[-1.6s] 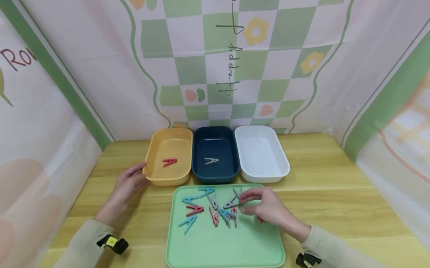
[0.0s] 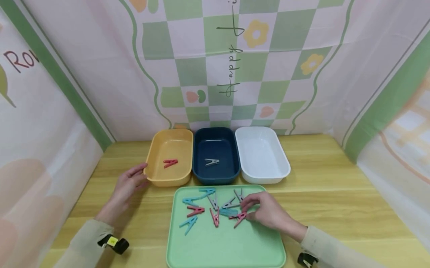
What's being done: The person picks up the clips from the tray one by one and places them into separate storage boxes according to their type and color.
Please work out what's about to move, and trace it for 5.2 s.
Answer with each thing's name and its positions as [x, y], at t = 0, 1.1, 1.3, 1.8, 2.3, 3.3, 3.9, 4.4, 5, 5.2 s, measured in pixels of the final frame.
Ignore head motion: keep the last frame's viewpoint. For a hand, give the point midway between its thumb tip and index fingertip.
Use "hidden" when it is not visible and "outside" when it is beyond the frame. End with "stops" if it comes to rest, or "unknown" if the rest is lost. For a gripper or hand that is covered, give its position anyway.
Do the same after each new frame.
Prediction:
red clip: [240, 218] [240, 218] [240, 218] [240, 218] [240, 218] [240, 209] [234, 198] [227, 190] [212, 177] [206, 171]
right hand: [252, 213] [250, 214] [250, 214] [251, 215] [252, 214] [253, 205] [246, 194] [240, 187] [225, 174] [220, 169]

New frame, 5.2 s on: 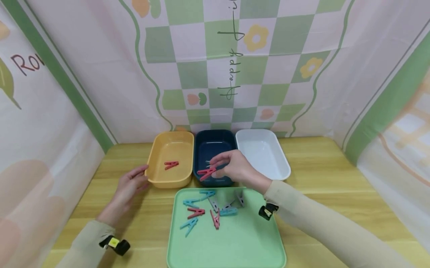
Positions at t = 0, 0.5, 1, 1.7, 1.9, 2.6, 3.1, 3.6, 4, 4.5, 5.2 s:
red clip: [207, 173] [195, 162] [183, 159] [174, 158] [173, 159] [172, 161] [176, 171] stops
right hand: [220, 170] [208, 160] [196, 156] [185, 155] [185, 155] [185, 156] [184, 156] [191, 160] [202, 168] [229, 182] [246, 194]

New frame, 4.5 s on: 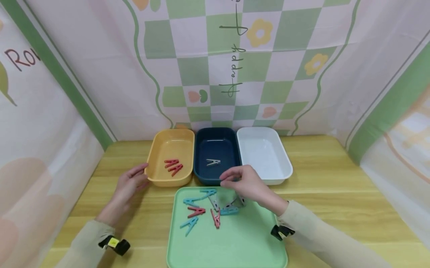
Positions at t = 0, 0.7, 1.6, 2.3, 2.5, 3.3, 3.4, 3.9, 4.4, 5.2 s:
right hand: [230, 181] [248, 194] [257, 196] [258, 196] [257, 194] [251, 196] [251, 196] [254, 197] stops

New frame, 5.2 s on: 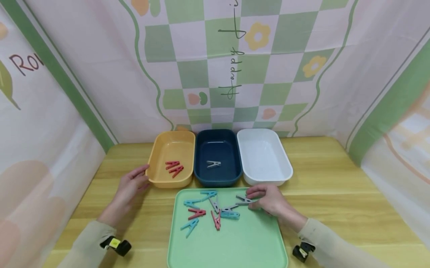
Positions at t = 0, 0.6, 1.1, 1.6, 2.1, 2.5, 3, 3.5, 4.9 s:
gray clip: [245, 200] [245, 203] [244, 195] [240, 182] [233, 166] [226, 156] [221, 151] [217, 151] [218, 158]
right hand: [257, 200] [257, 203] [257, 194] [254, 180] [246, 165] [239, 154] [234, 149] [229, 149] [228, 147]

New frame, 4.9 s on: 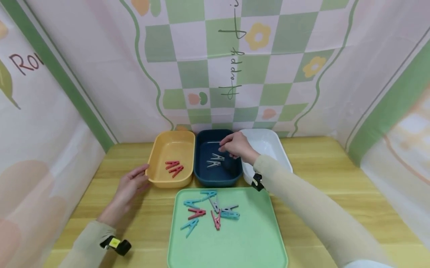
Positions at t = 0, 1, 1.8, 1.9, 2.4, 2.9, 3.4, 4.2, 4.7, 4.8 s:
right hand: [228, 147] [244, 175] [248, 197] [248, 199] [247, 201] [247, 200] [247, 201] [245, 211] stops

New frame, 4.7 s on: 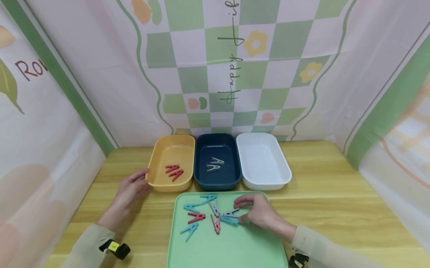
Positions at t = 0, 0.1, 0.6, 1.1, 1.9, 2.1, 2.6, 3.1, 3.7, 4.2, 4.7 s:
gray clip: [230, 213] [231, 213] [231, 212] [233, 210] [235, 202] [234, 198] [230, 182] [223, 169] [219, 161] stops
right hand: [245, 212] [245, 213] [246, 212] [247, 208] [250, 199] [248, 195] [244, 179] [238, 166] [230, 159] stops

